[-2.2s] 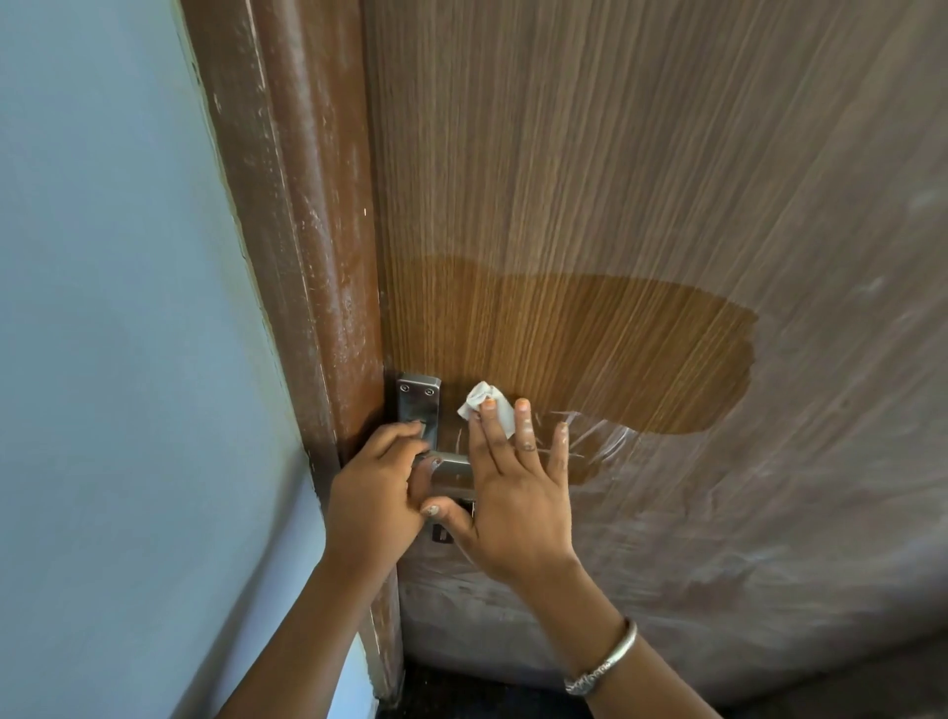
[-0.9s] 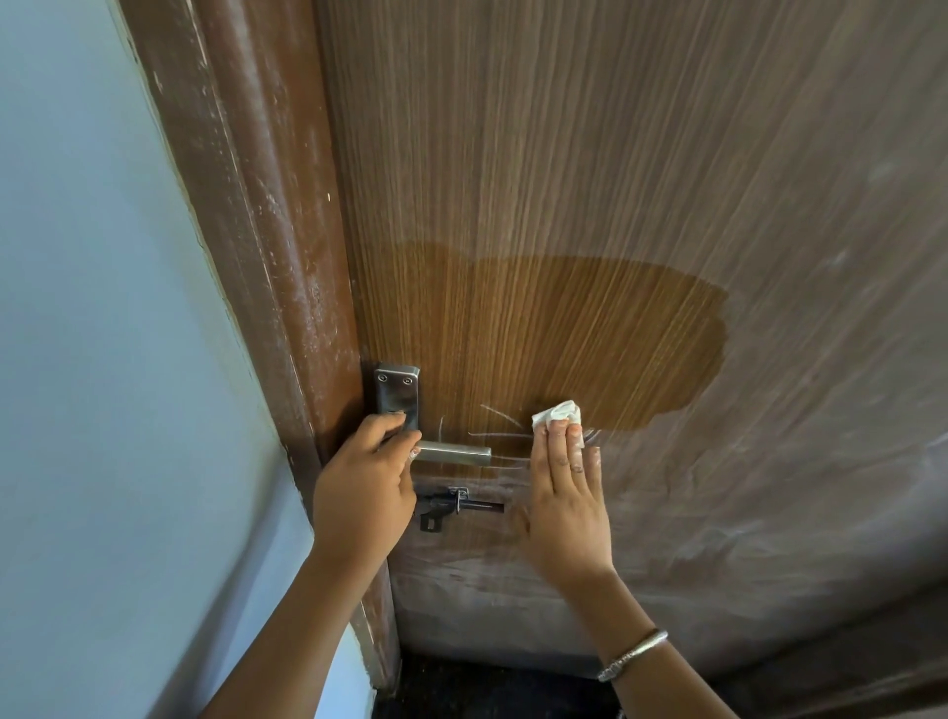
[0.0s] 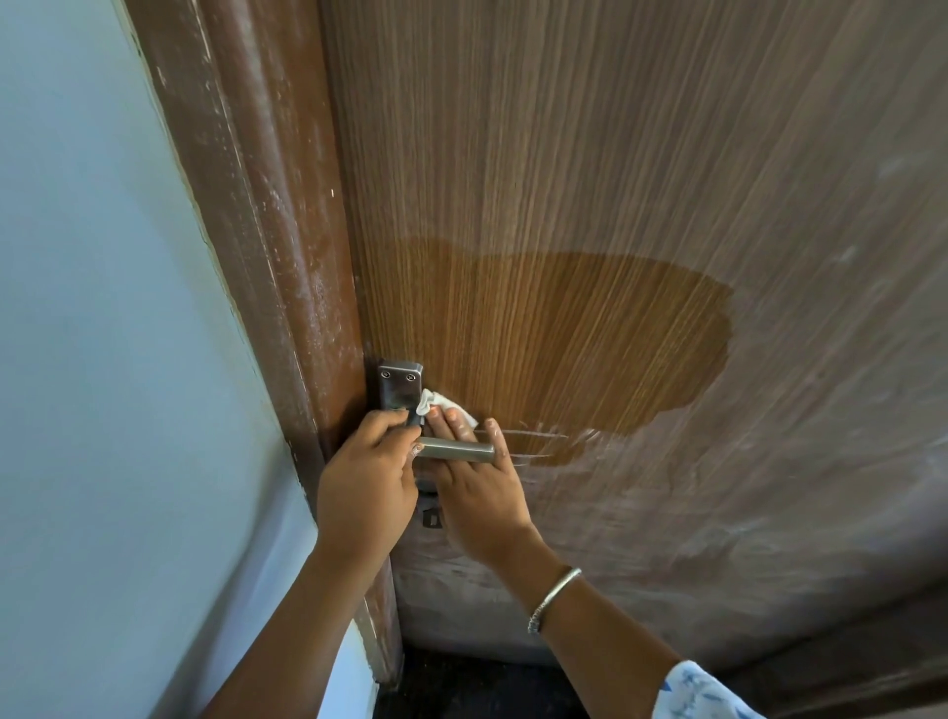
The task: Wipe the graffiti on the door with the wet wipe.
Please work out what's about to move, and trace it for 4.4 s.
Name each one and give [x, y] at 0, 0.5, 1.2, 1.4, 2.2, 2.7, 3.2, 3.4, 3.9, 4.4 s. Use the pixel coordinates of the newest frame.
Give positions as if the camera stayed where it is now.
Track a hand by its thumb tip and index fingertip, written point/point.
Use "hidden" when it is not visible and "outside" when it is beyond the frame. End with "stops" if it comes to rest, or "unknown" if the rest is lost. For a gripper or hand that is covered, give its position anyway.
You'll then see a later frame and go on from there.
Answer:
white wet wipe: [444, 408] [601, 435] [453, 421] [446, 426] [587, 450] [501, 455] [480, 463] [568, 461] [458, 464] [443, 421]
left hand: [410, 458]/[413, 436] [405, 462]/[412, 440] [409, 459]/[412, 441] [411, 458]/[411, 434] [407, 459]/[412, 443] [406, 460]/[410, 443] [405, 454]/[410, 439] [406, 458]/[411, 440] [400, 446]/[393, 428] [387, 455]/[385, 434]
right hand: [442, 495]/[427, 421] [527, 504]/[585, 443] [437, 509]/[436, 440] [433, 516]/[432, 454] [504, 510]/[568, 454] [461, 554]/[475, 477] [486, 545]/[478, 474] [531, 552]/[554, 476] [469, 534]/[453, 472] [433, 528]/[419, 471]

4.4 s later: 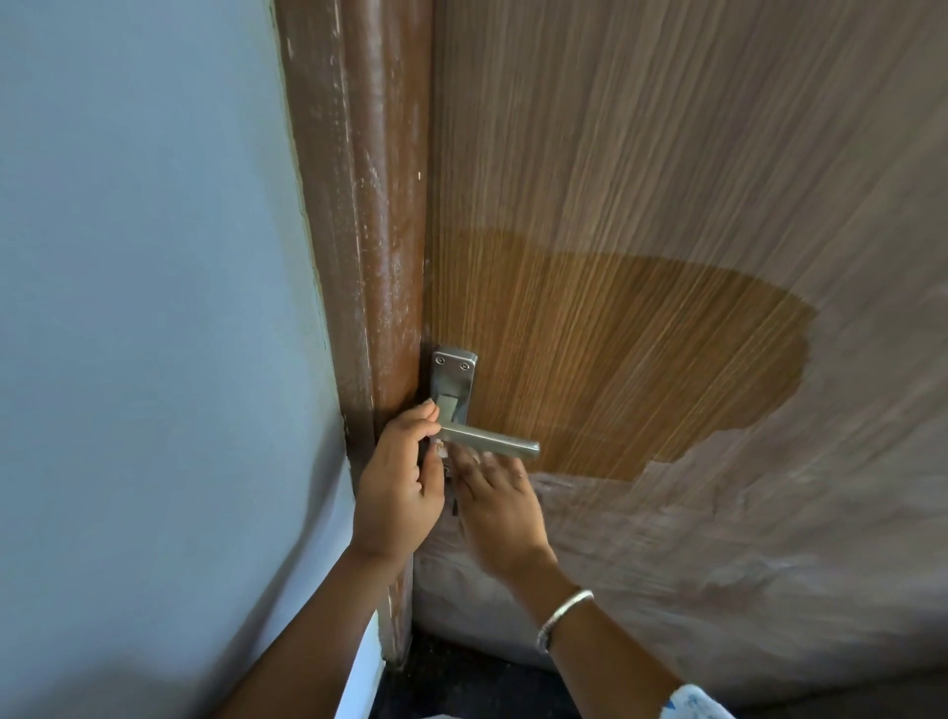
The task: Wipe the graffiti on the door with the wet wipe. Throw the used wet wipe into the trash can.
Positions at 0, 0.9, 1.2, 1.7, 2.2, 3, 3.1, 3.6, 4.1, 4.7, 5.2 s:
white wet wipe: [488, 415] [470, 294] [426, 332] [454, 310] [476, 385] [563, 422] [557, 423] [535, 450] [555, 460] [616, 532] [784, 697]
left hand: [433, 442]/[433, 422] [445, 439]/[444, 409] [439, 439]/[438, 415] [446, 444]/[447, 421] [452, 448]/[455, 424] [465, 438]/[466, 414] [490, 435]/[489, 408] [532, 447]/[536, 390] [538, 462]/[538, 442] [595, 539]/[603, 525] [754, 711]/[769, 682]
right hand: [465, 520]/[456, 462] [476, 347]/[461, 306] [435, 376]/[433, 383] [474, 333]/[459, 339] [488, 396]/[474, 382] [589, 416]/[572, 388] [587, 415]/[566, 393] [540, 444]/[536, 414] [562, 463]/[570, 445] [624, 536]/[625, 526] [794, 714]/[813, 672]

